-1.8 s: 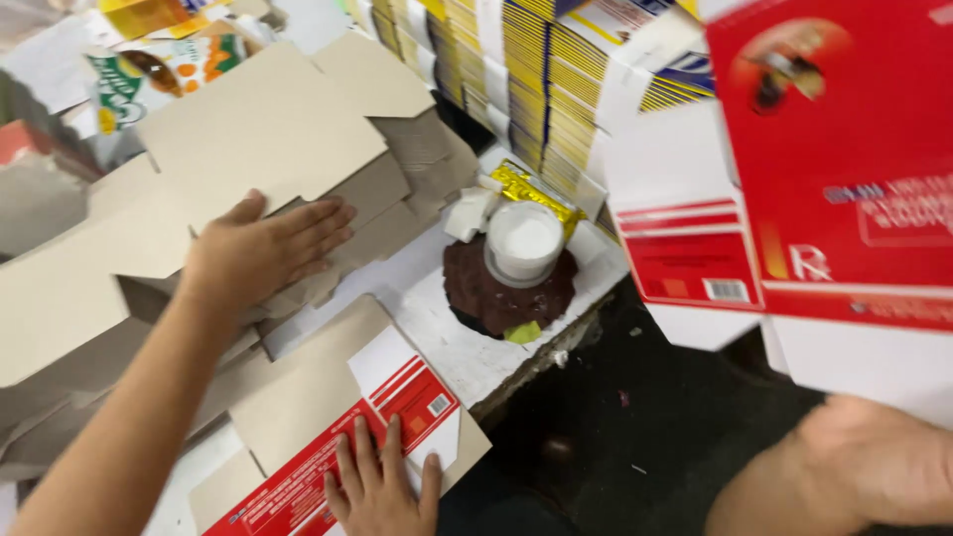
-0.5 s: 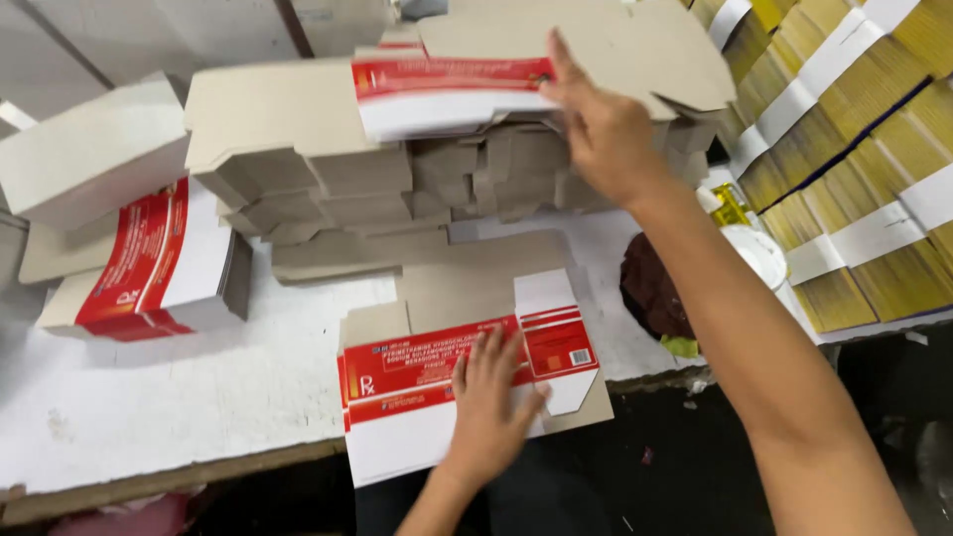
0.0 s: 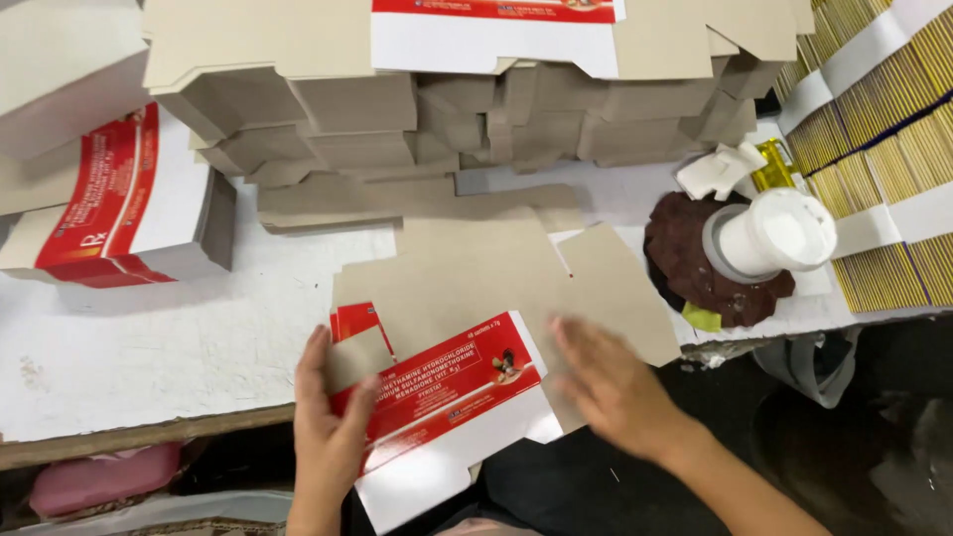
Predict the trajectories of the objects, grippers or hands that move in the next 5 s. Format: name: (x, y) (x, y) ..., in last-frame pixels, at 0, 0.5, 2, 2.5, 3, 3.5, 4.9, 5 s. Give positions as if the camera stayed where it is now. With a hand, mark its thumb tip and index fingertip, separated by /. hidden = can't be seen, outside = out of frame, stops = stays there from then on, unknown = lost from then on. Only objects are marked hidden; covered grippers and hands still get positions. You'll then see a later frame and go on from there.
red and white printed carton: (484, 350) (511, 318) (503, 321) (497, 322) (499, 319) (497, 316) (474, 320) (476, 326)
left hand: (363, 379)/(331, 330) (497, 431)/(468, 333) (485, 418)/(463, 344) (486, 420)/(461, 347) (490, 420)/(463, 348) (490, 420)/(463, 346) (449, 397)/(416, 333) (399, 365)/(346, 323)
right hand: (556, 393)/(553, 327) (560, 324)/(584, 264) (747, 281)/(746, 250) (555, 313)/(541, 299) (558, 308)/(542, 297) (623, 360)/(614, 328) (558, 346)/(570, 286) (556, 348)/(572, 286)

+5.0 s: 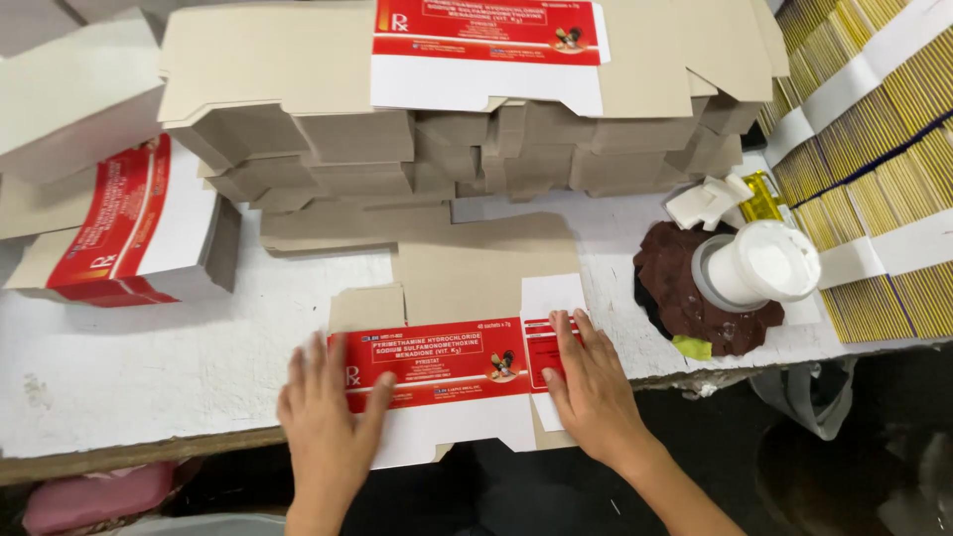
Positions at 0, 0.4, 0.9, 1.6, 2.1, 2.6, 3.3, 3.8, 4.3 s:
red and white printed carton: (469, 350) (474, 363) (549, 342) (510, 330) (476, 369) (484, 372) hidden hidden hidden
red and white printed carton: (573, 42) (573, 42) (573, 42) (573, 42) (573, 42) (567, 59) (522, 359) (499, 365) (503, 352)
left hand: (393, 387)/(343, 345) (365, 372)/(353, 340) (344, 399)/(337, 370) (355, 396)/(349, 368) (558, 422)/(540, 354) (581, 421)/(559, 353) (595, 497)/(577, 434) (570, 436)/(571, 407) (554, 426)/(548, 411)
right hand: (547, 372)/(562, 312) (565, 370)/(580, 309) (628, 354)/(635, 313) (596, 357)/(640, 281) (565, 362)/(625, 289) (549, 174)/(562, 81) (543, 471)/(508, 388) (553, 383)/(574, 325) (559, 379)/(592, 327)

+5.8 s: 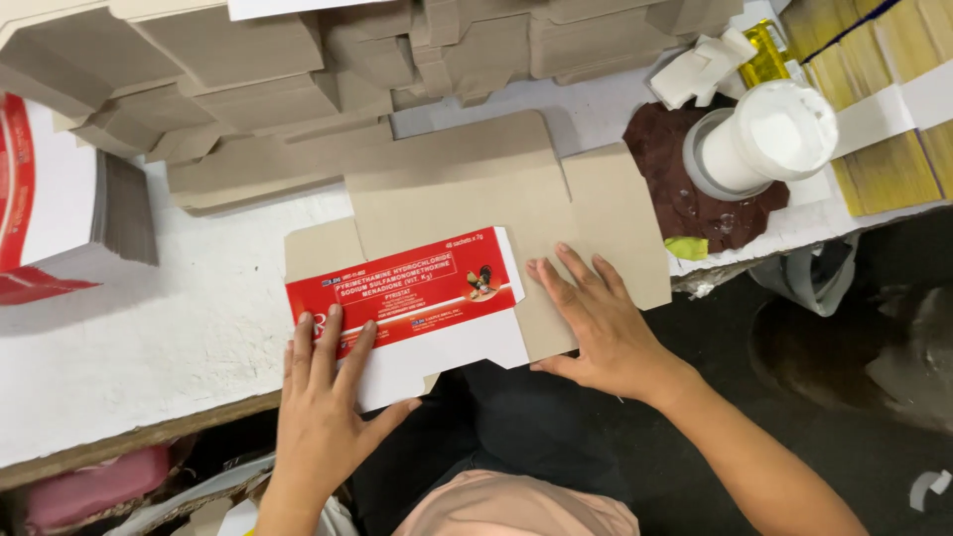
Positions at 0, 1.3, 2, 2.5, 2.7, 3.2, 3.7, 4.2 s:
red and white printed carton: (469, 268) (465, 268) (468, 286) (468, 281) (464, 277) (456, 278) (437, 300) (436, 297)
left hand: (416, 407)/(365, 324) (426, 417)/(381, 323) (421, 429)/(386, 343) (422, 429)/(389, 344) (420, 426)/(390, 343) (424, 429)/(389, 343) (421, 424)/(386, 346) (440, 423)/(391, 333)
right hand: (536, 371)/(540, 262) (728, 188)/(767, 133) (530, 289)/(507, 263) (537, 278)/(505, 265) (559, 324)/(516, 305) (619, 305)/(633, 232) (534, 299)/(542, 230) (532, 295)/(537, 228)

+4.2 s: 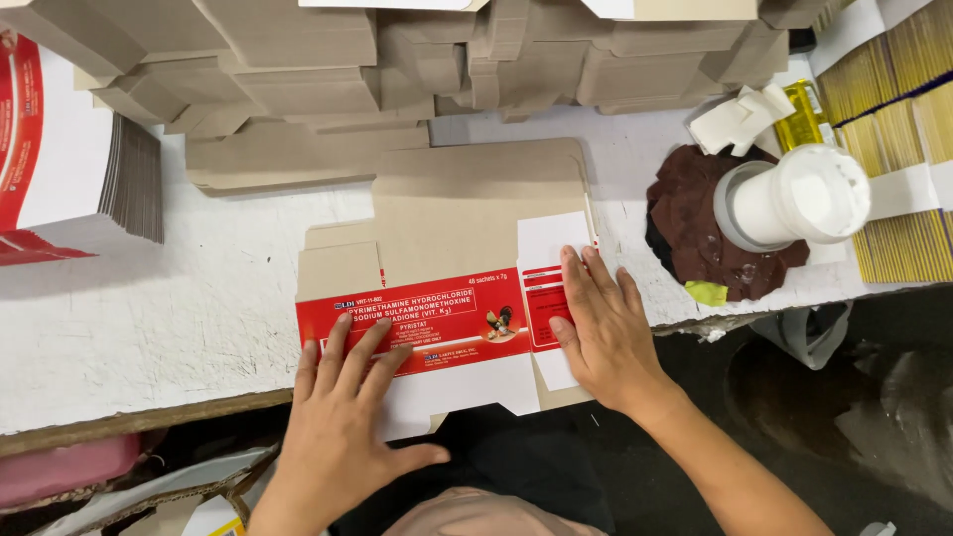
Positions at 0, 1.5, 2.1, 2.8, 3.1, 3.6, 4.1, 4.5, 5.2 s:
red and white printed carton: (610, 7) (488, 323) (494, 303) (490, 297) (484, 298) (487, 295) (495, 298) (494, 297) (495, 290)
left hand: (448, 439)/(409, 338) (538, 377)/(521, 333) (502, 516)/(497, 471) (415, 434)/(375, 332) (476, 398)/(457, 287) (482, 414)/(467, 294) (478, 419)/(452, 286) (476, 423)/(454, 287) (478, 411)/(469, 293)
right hand: (556, 318)/(571, 252) (558, 333)/(566, 268) (557, 312)/(572, 247) (531, 337)/(569, 246) (531, 335)/(570, 245) (533, 340)/(575, 244) (766, 239)/(822, 193) (756, 242)/(798, 206) (609, 310)/(588, 284)

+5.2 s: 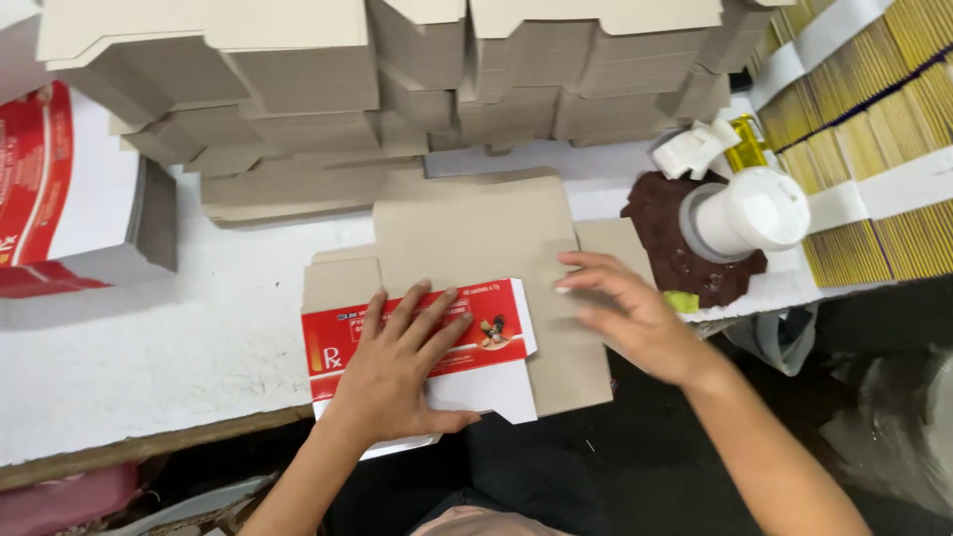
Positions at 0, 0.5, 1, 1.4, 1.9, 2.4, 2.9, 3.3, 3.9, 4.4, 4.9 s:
red and white printed carton: (484, 305) (477, 310) (478, 304) (470, 307) (451, 312) (447, 312) (451, 315) (451, 318) (446, 336) (443, 351) (443, 351)
red and white printed carton: (410, 15) (410, 15) (410, 15) (410, 15) (410, 15) (410, 15) (410, 15) (410, 15) (410, 15) outside (427, 360)
left hand: (475, 420)/(460, 310) (477, 423)/(458, 318) (477, 420)/(461, 316) (475, 421)/(460, 315) (472, 426)/(454, 317) (387, 396)/(325, 333) (392, 394)/(329, 329) (403, 383)/(330, 322) (541, 375)/(516, 312) (539, 381)/(514, 319) (531, 385)/(511, 333)
right hand: (588, 315)/(567, 293) (540, 304)/(521, 290) (579, 374)/(547, 351) (608, 327)/(622, 253) (541, 321)/(551, 257) (535, 320)/(548, 257) (533, 320)/(544, 257) (534, 325)/(544, 261) (538, 300)/(555, 210) (492, 30)/outside (497, 438)/(464, 371)

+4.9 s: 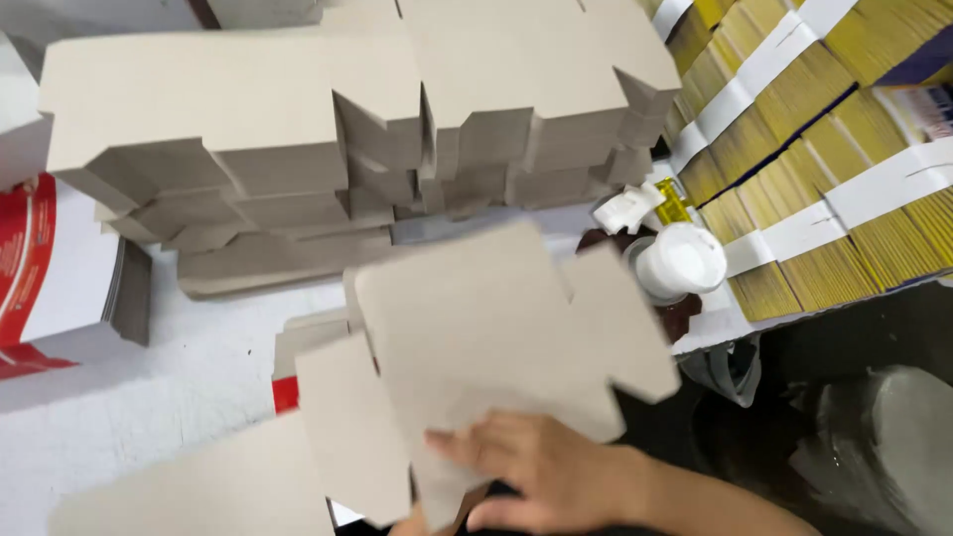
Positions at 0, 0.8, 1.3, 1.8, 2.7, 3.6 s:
red and white printed carton: (410, 402) (395, 370) (454, 361) stops
left hand: (507, 424)/(486, 375) (409, 456)/(399, 422) (350, 474)/(323, 417) (353, 465)/(308, 413) (355, 458)/(308, 407) (470, 464)/(437, 357)
right hand: (477, 474)/(443, 411) (474, 361)/(479, 301) (521, 329)/(521, 272) (479, 376)/(493, 290) (481, 387)/(489, 294) (488, 393)/(496, 300)

